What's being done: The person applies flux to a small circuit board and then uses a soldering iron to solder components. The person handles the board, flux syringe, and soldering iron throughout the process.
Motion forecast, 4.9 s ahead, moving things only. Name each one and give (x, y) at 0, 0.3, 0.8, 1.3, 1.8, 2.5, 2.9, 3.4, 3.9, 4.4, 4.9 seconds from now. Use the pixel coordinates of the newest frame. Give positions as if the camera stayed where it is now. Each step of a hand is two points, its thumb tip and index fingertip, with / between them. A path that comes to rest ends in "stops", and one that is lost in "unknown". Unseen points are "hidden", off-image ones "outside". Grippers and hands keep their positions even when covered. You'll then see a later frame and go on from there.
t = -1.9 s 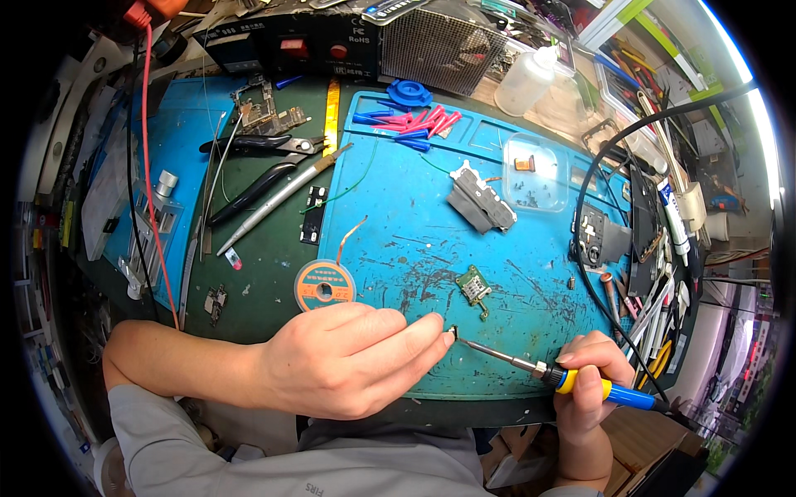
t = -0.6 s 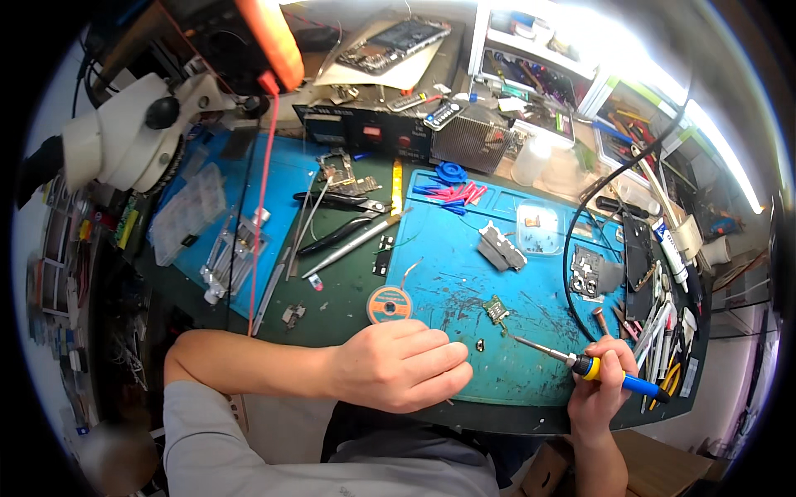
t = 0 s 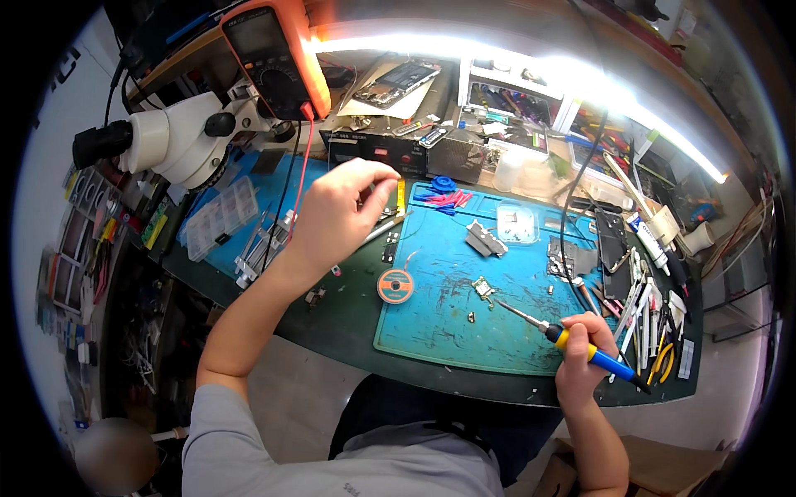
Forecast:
blue and yellow soldering iron: (557, 334) (626, 317) hidden (700, 43) (618, 2) hidden hidden hidden hidden hidden hidden
small green circuit board: (483, 288) (483, 288) (483, 288) (483, 288) (483, 288) (491, 267) (483, 266) (477, 270) (475, 271) stops
tiny metal connector: (471, 317) (471, 317) (471, 317) hidden hidden (463, 263) (468, 276) (469, 284) stops
left hand: (390, 186)/(391, 178) (443, 294)/(447, 281) (469, 328)/(469, 307) (475, 327)/(474, 312) (459, 309)/(462, 302) (451, 263)/(459, 260) (449, 277)/(459, 272) (451, 287)/(458, 270) (456, 287)/(463, 267) stops
right hand: (574, 327)/(567, 328) (634, 335)/(642, 331) unknown

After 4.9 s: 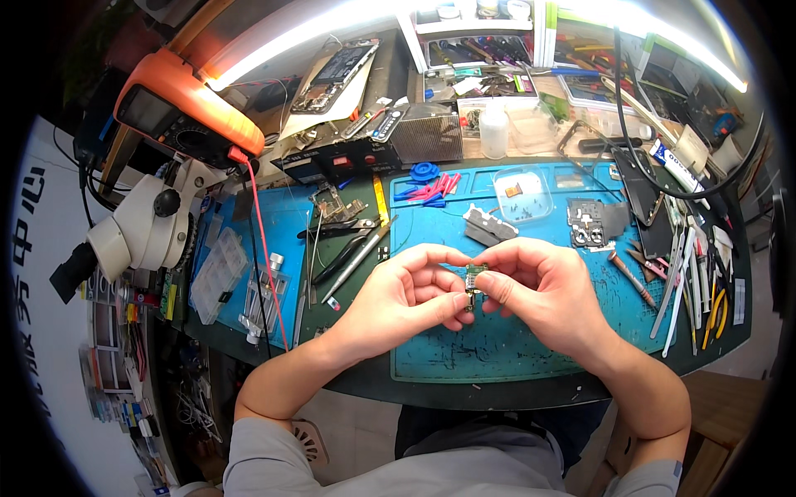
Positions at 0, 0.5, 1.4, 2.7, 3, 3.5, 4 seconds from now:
small green circuit board: (475, 278) (474, 281) (471, 278) (491, 309) stops
tiny metal connector: (470, 301) (471, 302) hidden (495, 322) (493, 323) stops
left hand: (462, 298)/(469, 266) (461, 302)/(468, 283) (460, 297)/(469, 287) (480, 308)/(483, 294) (470, 349)/(486, 323) (463, 360)/(482, 326) (458, 355)/(478, 327)
right hand: (483, 280)/(476, 267) (482, 282)/(476, 271) (482, 300)/(478, 272) (505, 324)/(513, 301) (504, 321)/(511, 297) (507, 322)/(496, 299) (508, 319)/(500, 298)

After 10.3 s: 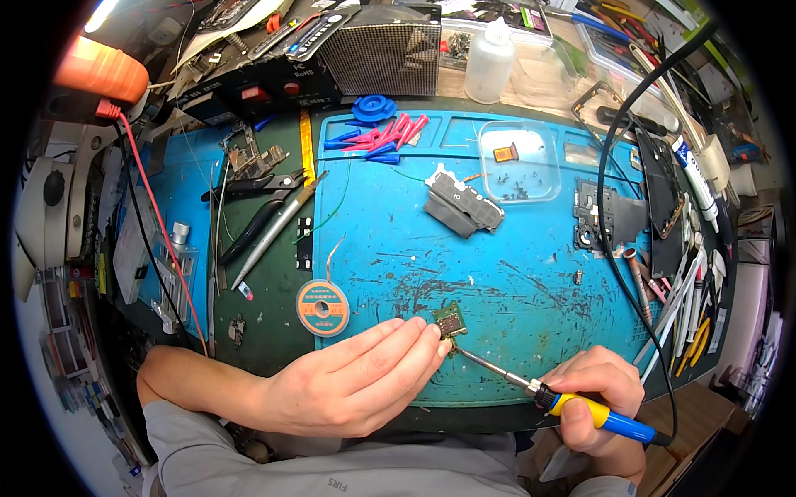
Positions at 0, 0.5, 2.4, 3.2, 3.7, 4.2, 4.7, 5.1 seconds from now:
blue and yellow soldering iron: (549, 398) (549, 397) (548, 394) (547, 394) (547, 394) (548, 395) (562, 384) (560, 383)

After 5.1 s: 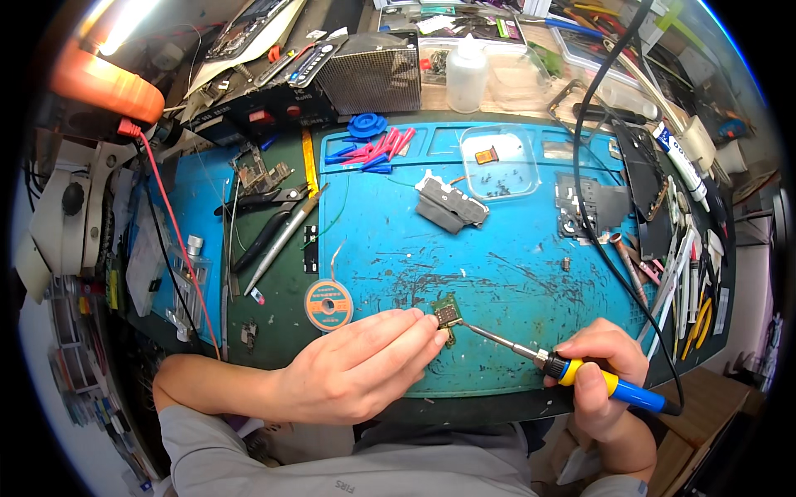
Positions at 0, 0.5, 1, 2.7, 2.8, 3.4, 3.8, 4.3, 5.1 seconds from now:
blue and yellow soldering iron: (557, 367) (554, 365) (563, 352) (527, 396) (524, 398) (516, 402) (521, 402) stops
left hand: (399, 358)/(428, 334) (399, 356)/(427, 334) (428, 346)/(449, 308) (420, 372)/(436, 343) unknown
right hand: (572, 372)/(563, 351) (572, 366)/(561, 349) (585, 347)/(567, 337) (535, 412)/(544, 391) (532, 415)/(542, 395) (524, 423)/(536, 405) (528, 428)/(539, 405) (525, 418)/(535, 402) (526, 425)/(534, 400)

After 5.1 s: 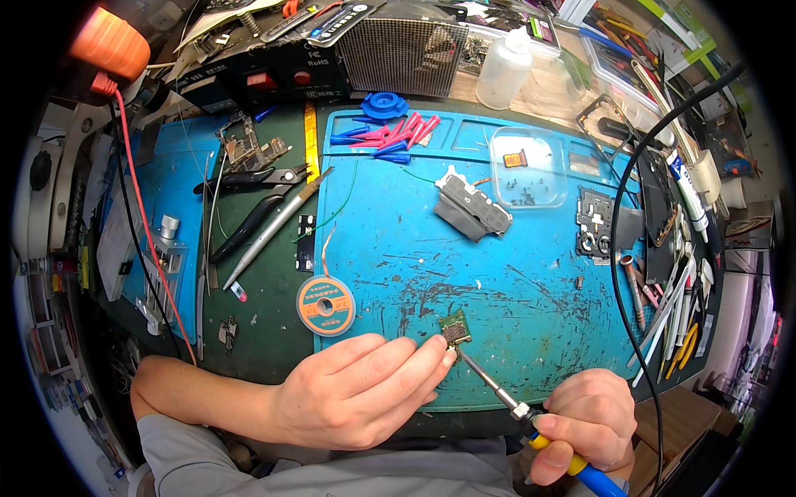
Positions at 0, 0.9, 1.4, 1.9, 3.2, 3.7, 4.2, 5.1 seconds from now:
right hand: (535, 446)/(542, 420) (542, 444)/(547, 425) (538, 443)/(545, 423) (541, 438)/(539, 418) (552, 438)/(547, 420) (535, 447)/(545, 426) unknown

